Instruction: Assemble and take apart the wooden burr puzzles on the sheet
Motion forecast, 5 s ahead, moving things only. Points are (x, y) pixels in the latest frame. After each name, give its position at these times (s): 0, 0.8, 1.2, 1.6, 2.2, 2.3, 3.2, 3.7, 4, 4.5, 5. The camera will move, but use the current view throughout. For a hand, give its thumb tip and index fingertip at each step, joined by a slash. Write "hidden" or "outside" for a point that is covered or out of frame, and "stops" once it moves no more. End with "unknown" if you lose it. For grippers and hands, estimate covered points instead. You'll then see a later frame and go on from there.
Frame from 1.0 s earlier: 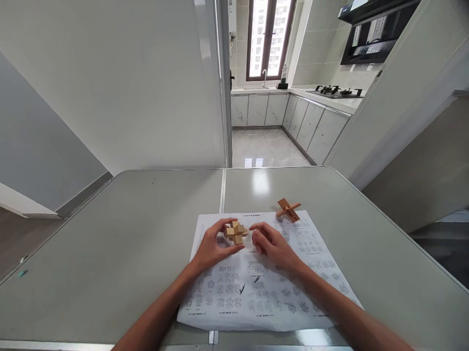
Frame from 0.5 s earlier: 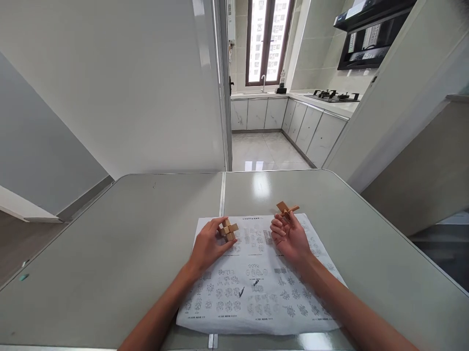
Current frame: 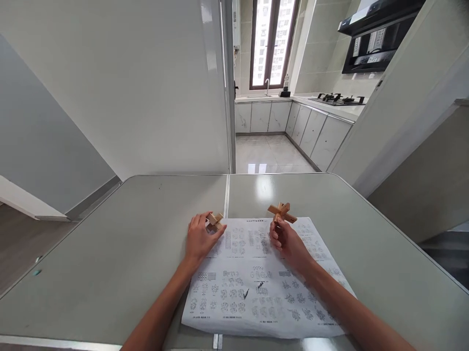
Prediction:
light wooden burr puzzle: (215, 220) (204, 220) (200, 221) stops
brown wooden cross puzzle: (281, 214) (261, 226) (259, 228) (258, 230) (251, 240) (250, 243) (248, 243) (249, 238) (255, 232) (266, 224) (259, 228)
left hand: (223, 226)/(214, 214) (212, 218)/(207, 222) (207, 217)/(203, 220) (207, 217)/(195, 214) (247, 262)/(243, 224) (250, 268)/(247, 225) (252, 267)/(253, 233) (251, 256)/(249, 232) (246, 248)/(242, 224) (247, 248)/(235, 222) (249, 250)/(235, 221)
right hand: (277, 217)/(275, 230) (259, 237)/(253, 249) (258, 240)/(252, 251) (257, 242)/(251, 254) (252, 250)/(262, 270) (252, 252)/(261, 270) (254, 256)/(261, 273) (255, 246)/(259, 266) (260, 239)/(254, 249) (266, 232)/(259, 240) (261, 237)/(254, 246)

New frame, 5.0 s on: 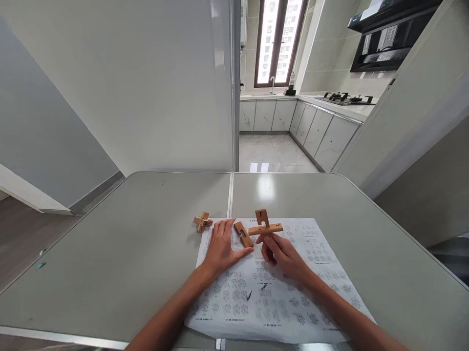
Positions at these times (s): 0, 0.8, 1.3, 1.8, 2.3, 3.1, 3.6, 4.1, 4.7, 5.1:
brown wooden cross puzzle: (265, 227) (251, 243) (252, 244) (259, 242) (262, 241) hidden hidden hidden hidden hidden
brown slotted wooden slat: (243, 235) (243, 235) (243, 235) (243, 235) (243, 235) (243, 235) (243, 235) (243, 235) (238, 242) (234, 240)
brown slotted wooden slat: hidden hidden hidden hidden hidden (261, 233) (256, 237) (251, 234) (245, 243) (242, 239)
left hand: (252, 249)/(239, 219) (243, 229)/(242, 242) (244, 232)/(246, 244) (245, 231)/(248, 243) (245, 231)/(247, 242) (232, 230)/(230, 238) (232, 230)/(229, 228) (250, 253)/(237, 221) (250, 257)/(247, 236) (244, 249)/(248, 234)
right hand: (266, 237)/(258, 246) (261, 249)/(254, 245) (267, 248)/(254, 238) (270, 239)/(265, 239) (272, 238)/(266, 237) (265, 234)/(263, 226) (262, 250)/(257, 231) (261, 244)/(255, 234) (262, 251)/(247, 239) (261, 252)/(248, 238)

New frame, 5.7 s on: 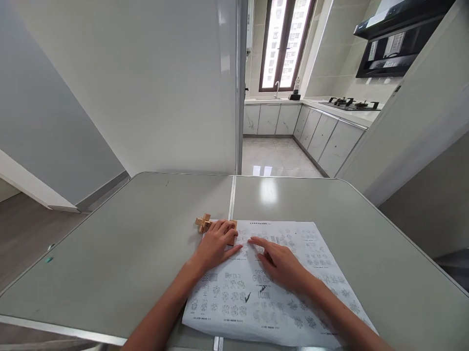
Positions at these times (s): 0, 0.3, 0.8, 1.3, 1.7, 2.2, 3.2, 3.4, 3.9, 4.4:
light wooden burr puzzle: (204, 222) (204, 222) (207, 220) (204, 219) (221, 222) (260, 235) (262, 232) (262, 233) stops
left hand: (241, 246)/(238, 238) (234, 233)/(233, 228) (213, 216)/(203, 209) (212, 214)/(204, 212) (218, 208)/(223, 213) (252, 221)/(260, 226) (270, 243)/(261, 223) (271, 243)/(260, 223) (271, 244)/(262, 224) (273, 248)/(265, 224)
right hand: (262, 255)/(250, 241) (262, 254)/(250, 241) (262, 254)/(250, 242) (262, 253)/(250, 242) (261, 247)/(253, 240) (265, 237)/(262, 238) (265, 241)/(259, 241) (266, 241)/(260, 241) stops

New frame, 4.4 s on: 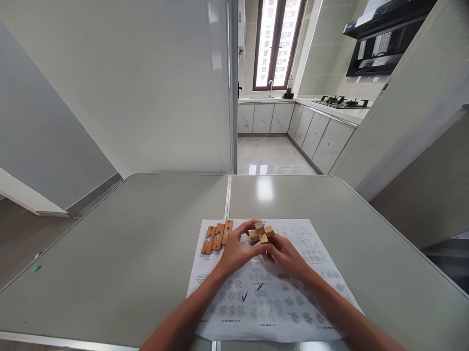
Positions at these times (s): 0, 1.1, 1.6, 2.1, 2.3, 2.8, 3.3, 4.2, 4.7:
light wooden burr puzzle: (261, 234) (263, 234) (261, 233) (259, 230) (259, 232) (263, 234) (266, 226) (264, 227) (262, 229)
light notched wooden block: hidden hidden hidden hidden hidden hidden (247, 231) (237, 234) (237, 225)
left hand: (269, 247)/(261, 223) (269, 251)/(261, 224) (270, 248)/(260, 222) (268, 243)/(259, 222) (270, 247)/(260, 225) (271, 252)/(263, 229) (255, 239)/(249, 220) (249, 236)/(249, 224) (261, 236)/(256, 247)
right hand: (263, 239)/(255, 244) (266, 241)/(259, 244) (265, 237)/(260, 234) (269, 235)/(259, 223) (267, 234)/(259, 228) (270, 231)/(263, 231) (272, 227)/(269, 232) (271, 227)/(266, 231) (265, 234)/(261, 229)

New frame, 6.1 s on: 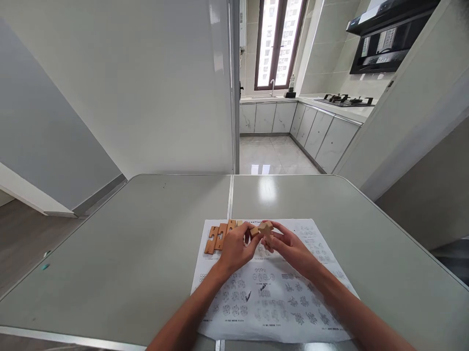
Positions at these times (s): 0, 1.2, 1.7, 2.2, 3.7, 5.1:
light notched wooden block: (240, 224) hidden hidden hidden hidden (236, 235)
light notched wooden block: hidden (269, 234) (265, 234) (263, 235) (254, 239) (248, 235)
left hand: (260, 234)/(258, 236) (257, 239)/(250, 235) (259, 241)/(255, 222) (260, 240)/(252, 220) (258, 256)/(253, 222) (249, 250)/(246, 221)
right hand: (271, 236)/(261, 223) (269, 235)/(270, 229) (268, 239)/(267, 230) (267, 240)/(266, 231) (260, 250)/(255, 239) (262, 249)/(255, 238)

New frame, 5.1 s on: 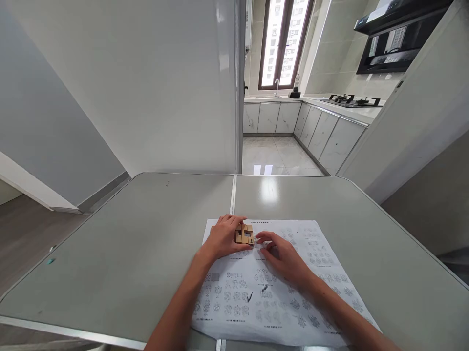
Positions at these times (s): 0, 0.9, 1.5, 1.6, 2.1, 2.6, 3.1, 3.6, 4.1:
left hand: (251, 249)/(249, 220) (254, 245)/(252, 224) (244, 245)/(238, 215) (234, 247)/(228, 216) (229, 259)/(224, 222) (234, 253)/(229, 221) stops

